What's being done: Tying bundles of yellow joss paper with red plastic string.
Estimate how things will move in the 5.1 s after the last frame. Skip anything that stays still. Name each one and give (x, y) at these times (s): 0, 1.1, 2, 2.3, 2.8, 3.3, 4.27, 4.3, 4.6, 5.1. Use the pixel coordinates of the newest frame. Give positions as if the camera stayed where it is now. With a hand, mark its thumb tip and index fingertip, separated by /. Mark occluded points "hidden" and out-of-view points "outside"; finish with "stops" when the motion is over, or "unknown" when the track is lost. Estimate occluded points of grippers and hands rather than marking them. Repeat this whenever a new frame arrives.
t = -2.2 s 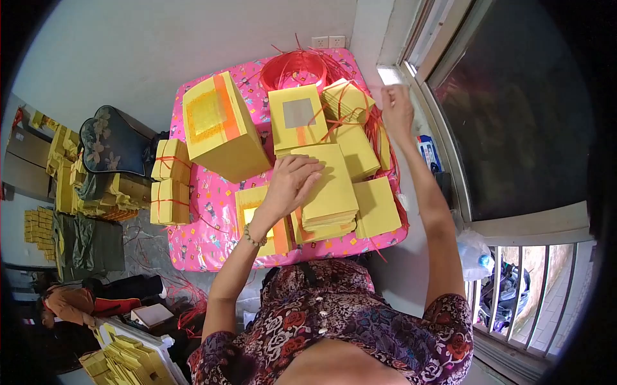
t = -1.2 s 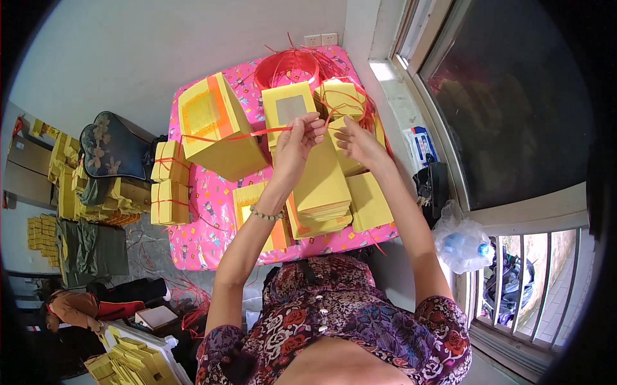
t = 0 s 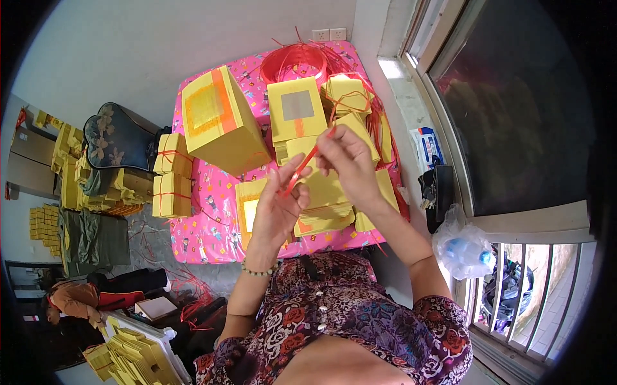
stack of folded yellow joss paper: (323, 187) (323, 187) (323, 187) (323, 187) (320, 177) (328, 175) (316, 180) (316, 180) (319, 182) (304, 171)
length of red plastic string: (307, 160) (312, 134) (319, 177) (324, 178) (313, 185) (303, 187) (299, 197) (299, 199) (313, 219) (353, 123)
left hand: (274, 172)/(302, 160) (275, 138)/(291, 130) (269, 188)/(283, 193) (287, 187)/(292, 197) (287, 189)/(291, 196) (280, 193)/(283, 193) (280, 190)/(289, 185) (280, 190)/(289, 185) (273, 175)/(281, 169) (256, 147)/(266, 142)
right hand: (324, 140)/(321, 147) (355, 112)/(341, 117) (355, 170)/(351, 181) (347, 174)/(346, 177) (339, 181)/(338, 183) (338, 179)/(340, 183) (336, 181)/(329, 180) (337, 180)/(329, 180) (338, 163)/(332, 167) (324, 140)/(324, 142)

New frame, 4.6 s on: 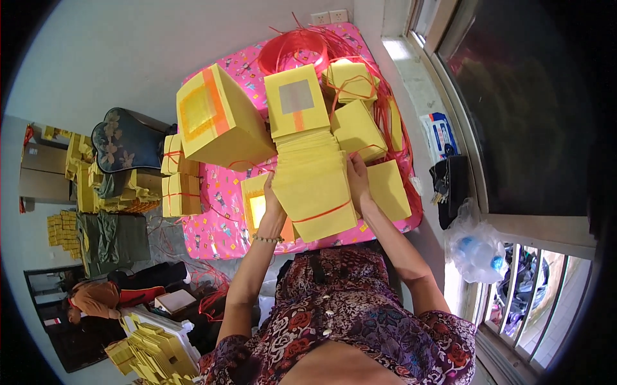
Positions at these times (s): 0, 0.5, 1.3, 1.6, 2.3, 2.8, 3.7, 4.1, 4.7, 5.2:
stack of folded yellow joss paper: (313, 187) (301, 171) (314, 203) (315, 208) (311, 198) (311, 197) (317, 195) (317, 189) (305, 190) (316, 189)
length of red plastic string: (321, 214) (356, 113) (311, 165) (309, 160) (327, 167) (326, 169) (310, 177) (312, 178) (286, 191) (318, 184)
left hand: (278, 169)/(287, 163) (256, 145)/(266, 138) (312, 173)/(313, 169) (319, 170)/(316, 168) (311, 176)/(315, 166) (304, 180)/(311, 175) (300, 168)/(302, 164) (306, 137)/(297, 152) (272, 140)/(287, 147) (271, 170)/(286, 169)
right hand: (344, 155)/(339, 159) (327, 132)/(326, 135) (316, 160)/(318, 157) (304, 177)/(304, 174) (343, 155)/(348, 161) (352, 155)/(352, 162) (343, 227)/(340, 229) (340, 221)/(337, 224) (349, 210)/(345, 208) (370, 184)/(367, 188)

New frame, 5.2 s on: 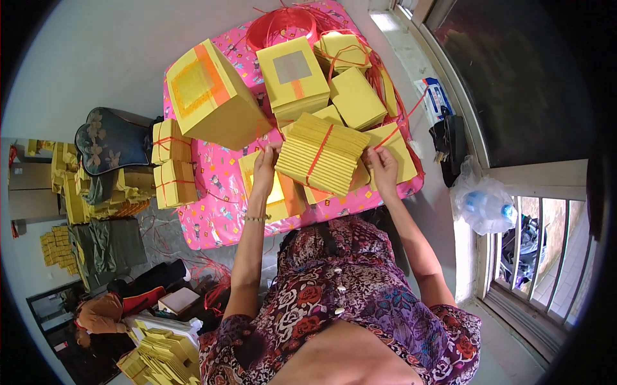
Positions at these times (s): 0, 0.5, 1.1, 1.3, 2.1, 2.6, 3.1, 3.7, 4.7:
stack of folded yellow joss paper: (321, 154) (322, 156) (321, 154) (320, 157) (322, 156) (319, 163) (320, 164) (318, 166) (312, 163)
left hand: (268, 145)/(284, 143) (283, 132)/(294, 130) (281, 130)/(292, 129) (274, 128)/(286, 122) (262, 142)/(280, 140) (271, 133)/(278, 137) (290, 138)/(287, 137) (288, 138)/(294, 140) (278, 148)/(280, 143)
right hand: (370, 151)/(368, 154) (367, 134)/(361, 135) (364, 131)/(359, 134) (368, 126)/(364, 127) (371, 137)/(368, 140) (310, 155)/(314, 152) (309, 147)/(311, 143) (300, 150)/(301, 146) (323, 152)/(330, 152)

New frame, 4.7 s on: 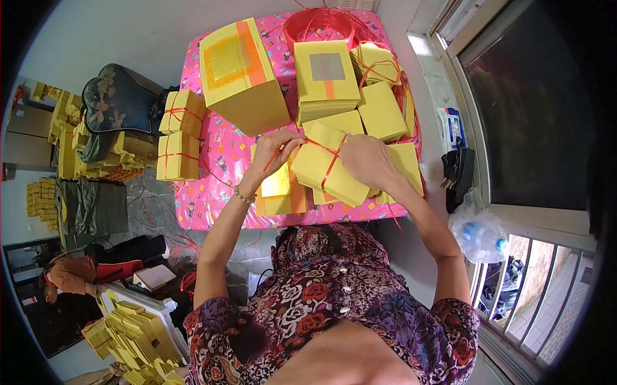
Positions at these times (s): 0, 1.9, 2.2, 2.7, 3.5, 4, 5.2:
stack of folded yellow joss paper: (332, 164) (342, 169) (338, 169) (344, 171) (343, 169) (341, 170) (337, 161)
left hand: (301, 142)/(302, 138) (339, 144)/(331, 146) (335, 143)/(333, 145) (324, 155)/(333, 154) (333, 145)/(334, 139) (332, 145)/(333, 139) (288, 143)/(306, 143)
right hand: (346, 156)/(352, 157) (340, 136)/(345, 135) (340, 155)/(347, 151) (344, 153)/(345, 148) (343, 140)/(341, 138) (342, 144)/(345, 140) (377, 173)/(377, 147)

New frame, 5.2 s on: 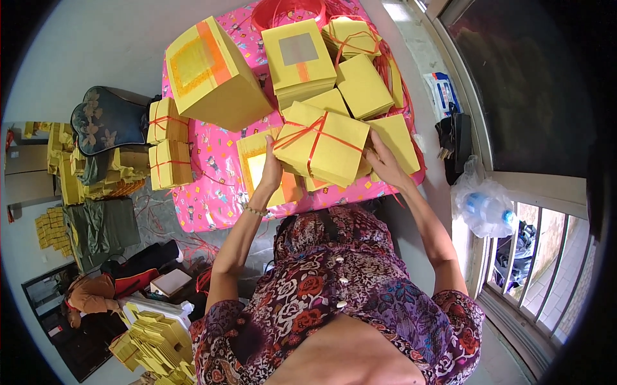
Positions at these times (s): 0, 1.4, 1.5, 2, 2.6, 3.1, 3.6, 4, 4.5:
length of red plastic string: (319, 131) (327, 132) (327, 132) (325, 142) stops
left hand: (267, 135)/(289, 131) (285, 124)/(290, 122) (288, 122)/(288, 116) (317, 124)/(305, 121) (312, 125)/(308, 122) stops
right hand: (365, 152)/(362, 124) (367, 141)/(376, 141) (372, 125)/(380, 120) (322, 117)/(317, 104) (324, 122)/(317, 113) (320, 119)/(313, 112) (320, 118)/(311, 109) (322, 125)/(313, 112) (327, 123)/(320, 111)

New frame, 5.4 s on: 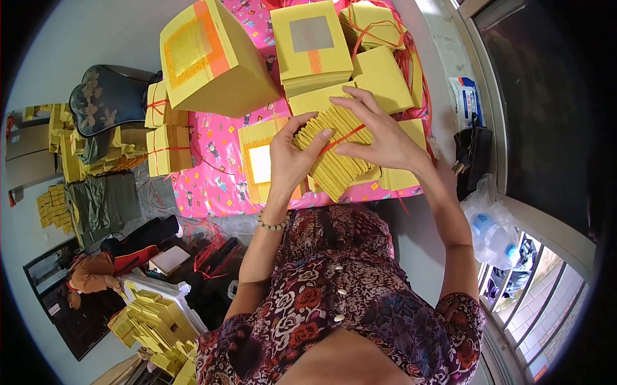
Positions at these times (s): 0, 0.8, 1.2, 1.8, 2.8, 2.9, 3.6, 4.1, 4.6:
left hand: (329, 133)/(316, 118) (328, 137)/(314, 120) (330, 131)/(315, 118) (319, 125)/(313, 126) (329, 133)/(317, 122) (329, 137)/(317, 123) (334, 125)/(312, 120) (327, 128)/(311, 122) (325, 130)/(312, 122)
right hand: (341, 149)/(337, 102) (338, 142)/(327, 105) (345, 143)/(333, 109) (341, 154)/(331, 112) (346, 160)/(358, 103) (344, 164)/(355, 103) (357, 152)/(353, 104) stops

